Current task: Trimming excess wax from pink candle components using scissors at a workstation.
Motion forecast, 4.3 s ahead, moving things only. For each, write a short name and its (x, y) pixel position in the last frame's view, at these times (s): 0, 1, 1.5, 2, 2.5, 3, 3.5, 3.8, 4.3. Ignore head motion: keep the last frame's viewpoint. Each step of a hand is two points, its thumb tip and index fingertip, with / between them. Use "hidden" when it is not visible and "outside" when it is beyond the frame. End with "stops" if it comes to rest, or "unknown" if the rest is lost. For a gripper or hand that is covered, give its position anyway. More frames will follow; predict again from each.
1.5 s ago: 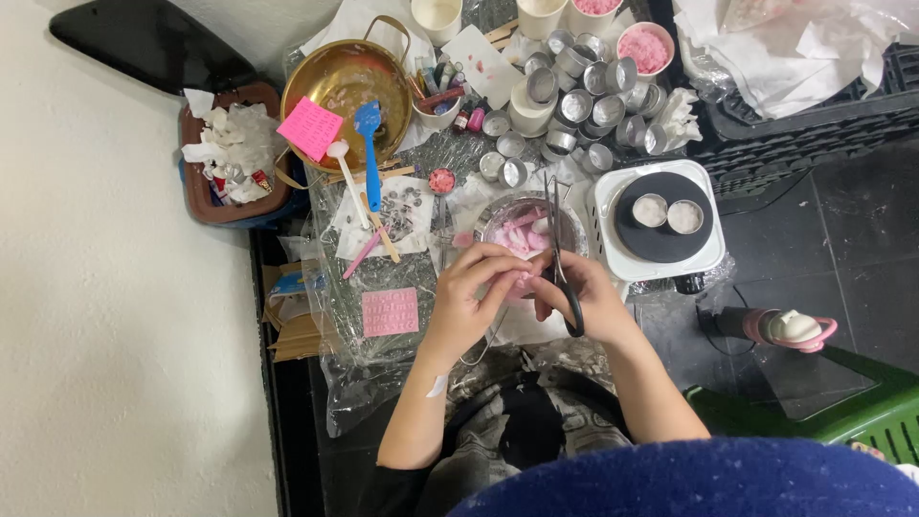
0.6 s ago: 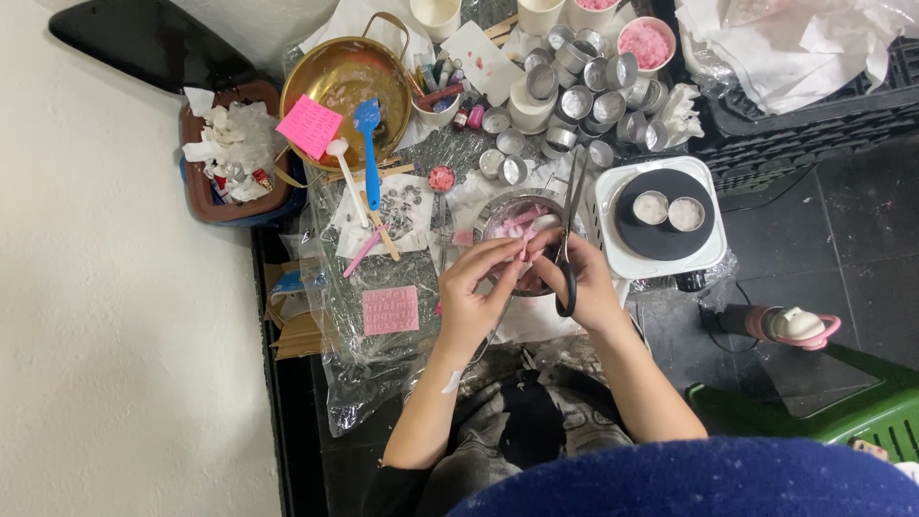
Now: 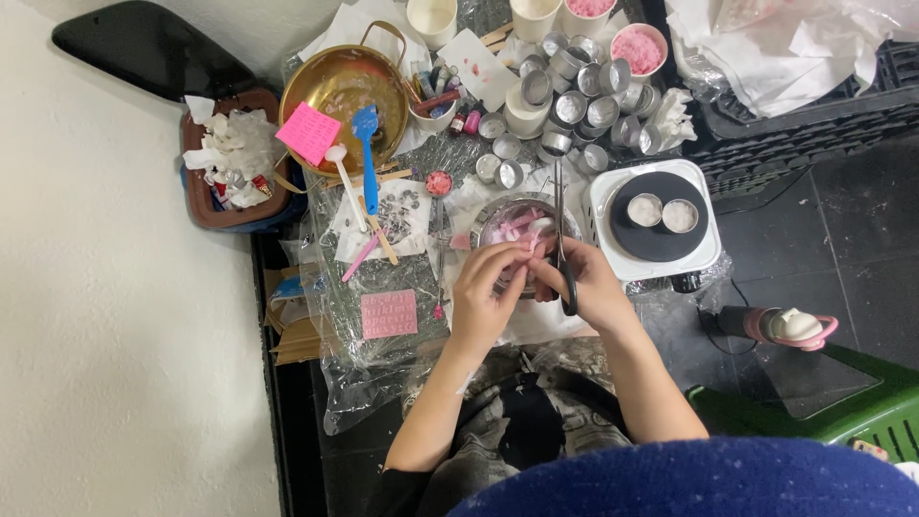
pink wax letter sheet: (526, 260) (510, 258) (462, 255) (420, 252) (420, 252) (420, 252) (420, 252) hidden hidden
left hand: (526, 268)/(523, 253) (523, 274)/(515, 241) (478, 259)/(475, 242) (525, 276)/(524, 257) (524, 271)/(525, 259) (526, 273)/(524, 265) (510, 264)/(507, 252) (444, 217)/(440, 210) (427, 224)/(427, 210)
right hand: (533, 265)/(532, 264) (530, 269)/(529, 267) (534, 266)/(534, 263) (533, 268)/(534, 266) (532, 268)/(533, 266) (536, 271)/(536, 271) (537, 258)/(542, 246) (541, 263)/(560, 231) (553, 279)/(572, 247)

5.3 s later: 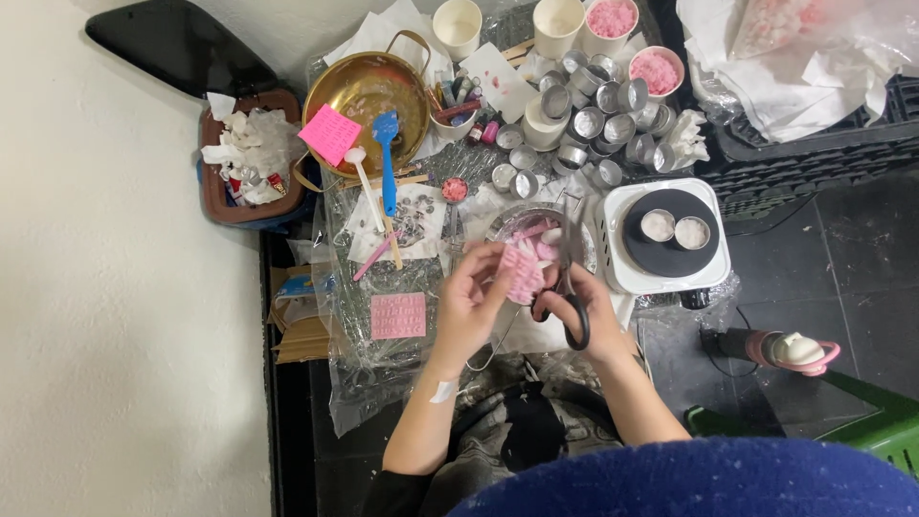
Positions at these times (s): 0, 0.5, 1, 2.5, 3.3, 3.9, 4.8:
black-handled scissors: (564, 273) (596, 259) (584, 260) (577, 261) (569, 258) (562, 264) (563, 263)
pink wax letter sheet: (521, 270) (539, 270) (528, 259) (535, 263) (442, 247) stops
left hand: (510, 273)/(506, 247) (522, 279)/(523, 257) (521, 278)/(513, 254) (548, 286)/(547, 260) (533, 282)/(530, 258) (531, 281)/(527, 266) (533, 278)/(531, 269)
right hand: (543, 298)/(548, 288) (564, 276)/(577, 266) (553, 279)/(564, 267) (553, 279)/(554, 273) (545, 275)/(548, 266) (541, 287)/(538, 276) (540, 284)/(542, 276)

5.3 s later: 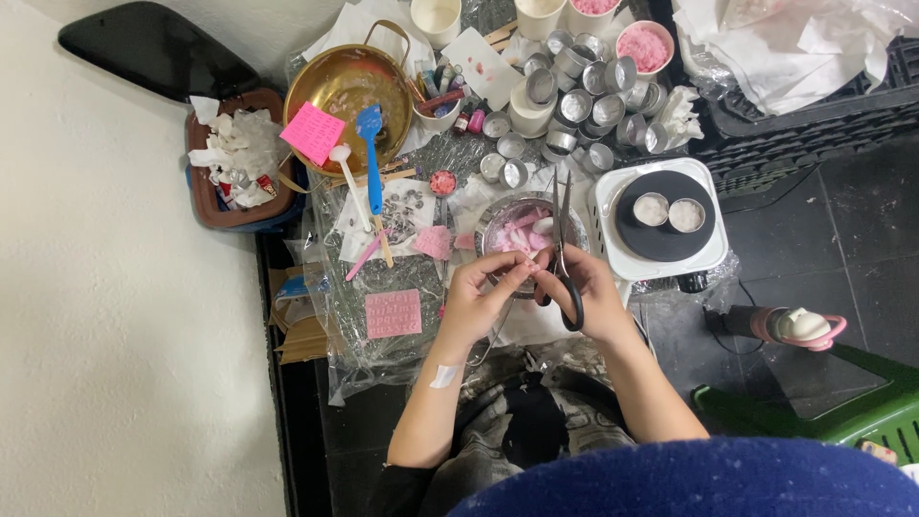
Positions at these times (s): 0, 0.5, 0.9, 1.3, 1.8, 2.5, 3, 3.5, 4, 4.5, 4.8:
black-handled scissors: (559, 254) (567, 247) (567, 247) (566, 246) (577, 242) (564, 255) (585, 251) stops
pink wax letter sheet: (434, 243) (434, 243) (434, 243) (434, 243) (434, 243) (436, 239) (523, 258) stops
left hand: (524, 270)/(529, 263) (525, 263)/(527, 246) (533, 267)/(535, 252) (528, 263)/(533, 249) (518, 264)/(517, 248) (444, 243)/(432, 231) (520, 268)/(510, 247) (510, 259)/(507, 243) (509, 258)/(508, 244) (516, 265)/(509, 254) (518, 266)/(510, 256)
right hand: (536, 276)/(537, 270) (539, 270)/(544, 263) (541, 270)/(545, 261) (539, 270)/(543, 262) (549, 263)/(555, 254) (538, 277)/(539, 266) (551, 273)/(562, 261) (553, 269)/(562, 259) (551, 269)/(562, 255) stops

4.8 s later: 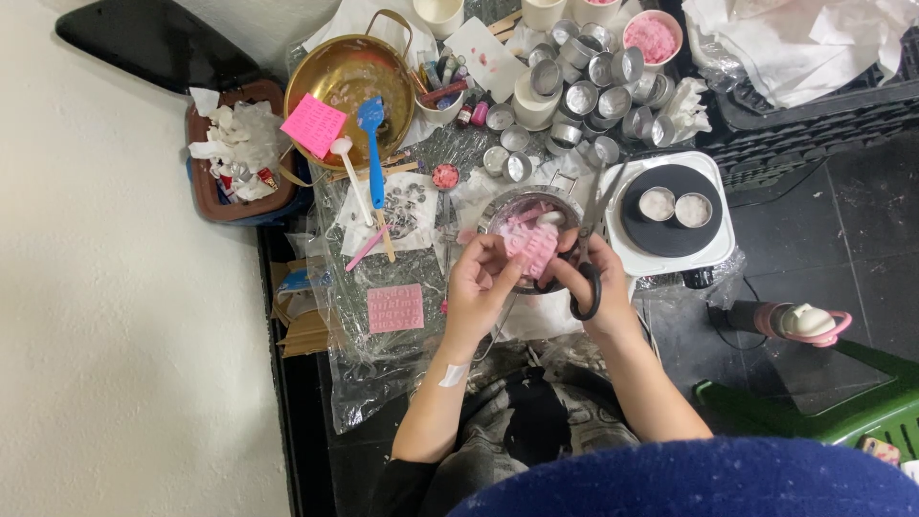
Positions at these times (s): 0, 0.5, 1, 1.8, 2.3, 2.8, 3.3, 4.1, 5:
pink wax letter sheet: (531, 250) (533, 244) (544, 246) (544, 252) (548, 252) (554, 243) (549, 248) stops
left hand: (521, 262)/(513, 252) (513, 262)/(514, 250) (520, 264)/(518, 254) (519, 270)/(520, 266) (524, 273)/(527, 270) (524, 261)/(521, 247) (528, 267)/(528, 260) (517, 262)/(524, 252) (526, 268)/(520, 250)

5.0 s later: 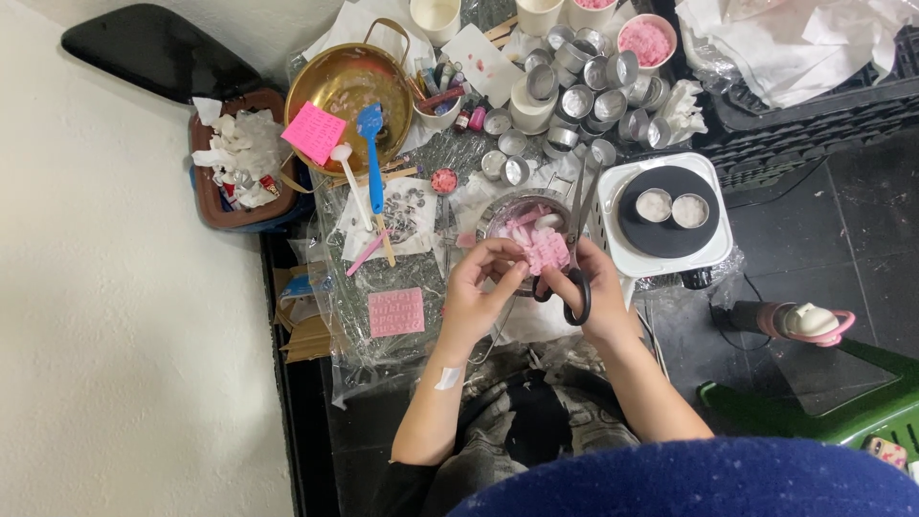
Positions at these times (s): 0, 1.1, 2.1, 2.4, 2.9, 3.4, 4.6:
left hand: (524, 269)/(518, 252) (510, 260)/(506, 250) (440, 185)/(436, 181) (518, 263)/(512, 250) (533, 271)/(527, 256) (523, 272)/(516, 263) (523, 277)/(501, 251)

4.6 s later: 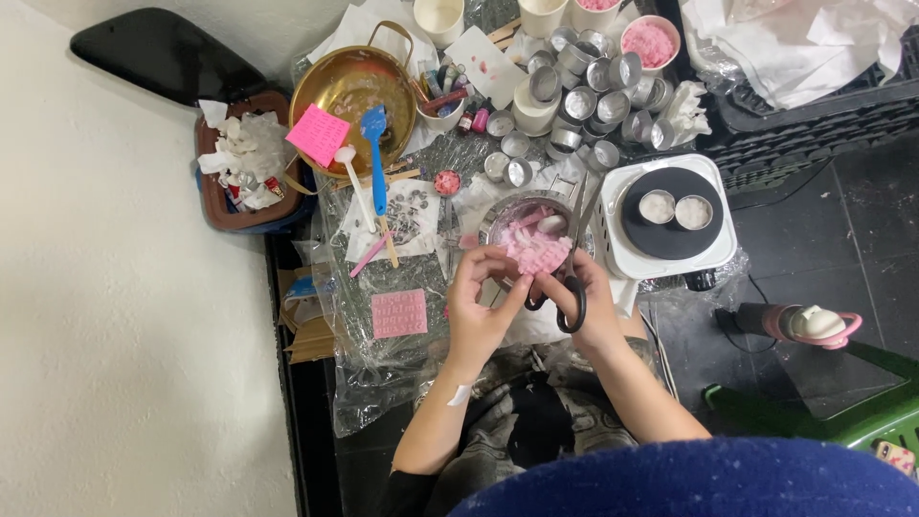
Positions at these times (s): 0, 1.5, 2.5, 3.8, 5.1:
black-handled scissors: (572, 251) (579, 252) (569, 255) (543, 276) (530, 294)
pink wax letter sheet: (537, 251) (543, 247) (541, 254) (512, 233) (506, 233)
left hand: (527, 279)/(505, 254) (521, 269)/(502, 245) (514, 265)/(519, 253) (496, 256)/(492, 242) (495, 258)/(488, 245)
right hand: (542, 277)/(543, 268) (540, 272)/(547, 252) (542, 274)/(540, 257) (523, 309)/(521, 291) (512, 326)/(513, 302)

